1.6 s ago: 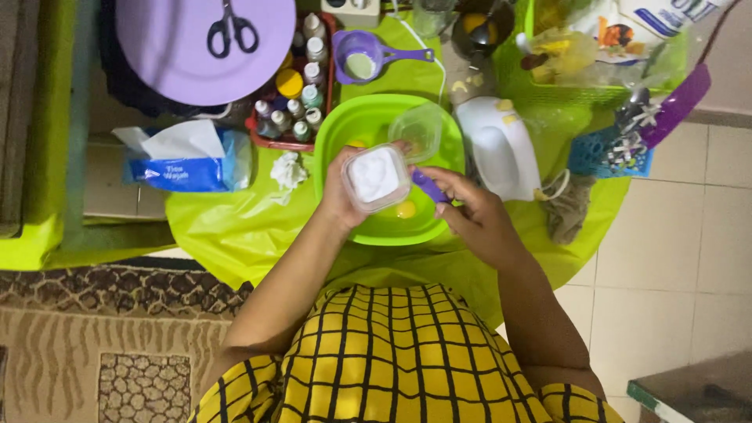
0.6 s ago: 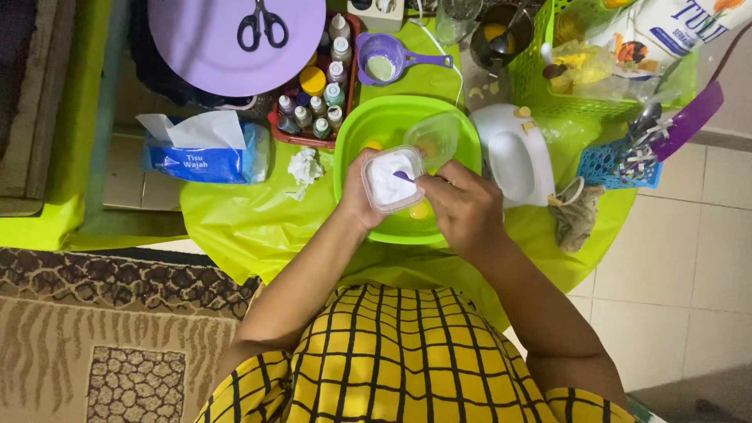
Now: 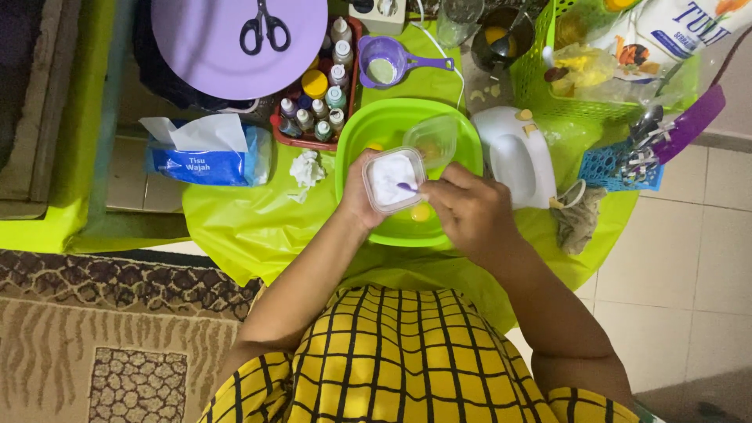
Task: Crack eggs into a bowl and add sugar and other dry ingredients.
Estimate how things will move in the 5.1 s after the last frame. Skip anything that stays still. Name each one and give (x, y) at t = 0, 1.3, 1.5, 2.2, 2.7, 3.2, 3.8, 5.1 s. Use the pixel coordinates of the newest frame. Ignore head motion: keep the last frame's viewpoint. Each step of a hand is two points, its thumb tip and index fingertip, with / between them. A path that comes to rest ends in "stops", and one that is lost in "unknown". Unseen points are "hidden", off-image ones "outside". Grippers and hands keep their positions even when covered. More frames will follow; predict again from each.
clear plastic tub of white powder: (395, 180) (399, 181) (398, 181) (401, 185) (401, 176) (401, 172) (398, 175) (380, 169)
purple measuring spoon: (412, 188) (406, 193) (423, 192) (422, 194) (412, 188) (417, 203) (423, 197) (453, 184)
left hand: (386, 150)/(401, 154) (388, 153)/(402, 159) (389, 152)/(402, 160) (394, 153)/(409, 158) (396, 145)/(404, 152) (393, 146)/(396, 156) (391, 145)/(394, 156) (362, 140)/(380, 140)
right hand: (428, 189)/(419, 191) (417, 196)/(408, 197) (428, 193)/(416, 185) (425, 193)/(418, 194) (423, 198)/(414, 196) (421, 207)/(412, 204) (431, 195)/(432, 188) (462, 186)/(468, 179)

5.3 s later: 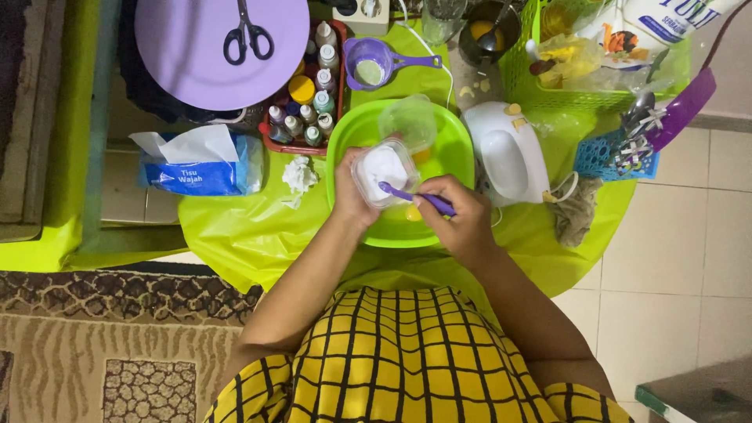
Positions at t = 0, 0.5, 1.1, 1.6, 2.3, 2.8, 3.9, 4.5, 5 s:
clear plastic tub of white powder: (383, 173) (388, 173) (363, 167) (367, 168) (388, 176) (385, 181) (401, 194) (393, 195) (382, 157)
purple measuring spoon: (416, 199) (405, 207) (445, 186) (458, 175) (473, 179) (679, 178) hidden hidden hidden
left hand: (368, 142)/(384, 140) (378, 145)/(387, 148) (342, 145)/(358, 144) (347, 143)/(365, 138) (367, 148)/(382, 147) (355, 155)/(389, 143) (380, 151)/(408, 162) (368, 149)/(404, 165) (387, 160)/(382, 151)
right hand: (420, 200)/(422, 193) (408, 205)/(408, 199) (447, 186)/(451, 179) (471, 176)/(475, 171) (478, 189)/(477, 174) (675, 173)/(679, 182) (402, 232)/(387, 158) (387, 226)/(374, 160) (383, 178)/(395, 107)

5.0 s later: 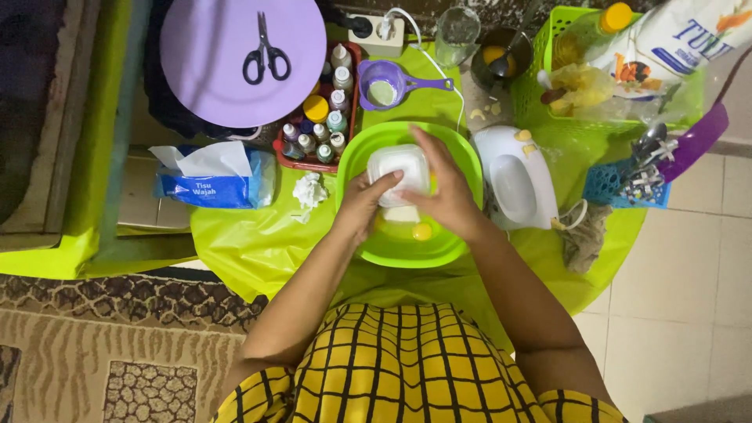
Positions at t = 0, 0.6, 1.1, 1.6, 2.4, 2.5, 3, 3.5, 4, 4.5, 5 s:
clear plastic tub of white powder: (398, 175) (360, 145) (347, 112) (325, 104) (320, 95) stops
crumpled white tissue: (310, 192) (310, 192) (310, 192) (310, 192) (310, 192) (310, 192) (310, 192) (310, 192) (310, 192) (315, 182) (358, 178)
left hand: (401, 175)/(396, 166) (352, 132)/(354, 141) (323, 130)/(318, 134) (320, 123)/(327, 140) (316, 143)/(317, 128) (317, 147)/(319, 129) (335, 165)/(340, 149) (329, 163)/(332, 185) (288, 169)/(270, 152) (314, 189)/(313, 172) (355, 175)/(348, 163)
right hand: (396, 193)/(412, 126) (368, 138)/(372, 129) (353, 99)/(366, 95) (335, 100)/(347, 92) (389, 104)/(393, 82) (407, 116)/(412, 97) (440, 152)/(439, 141) (466, 153)/(464, 143) (476, 142)/(473, 133) (474, 160)/(472, 150) (373, 185)/(376, 145)

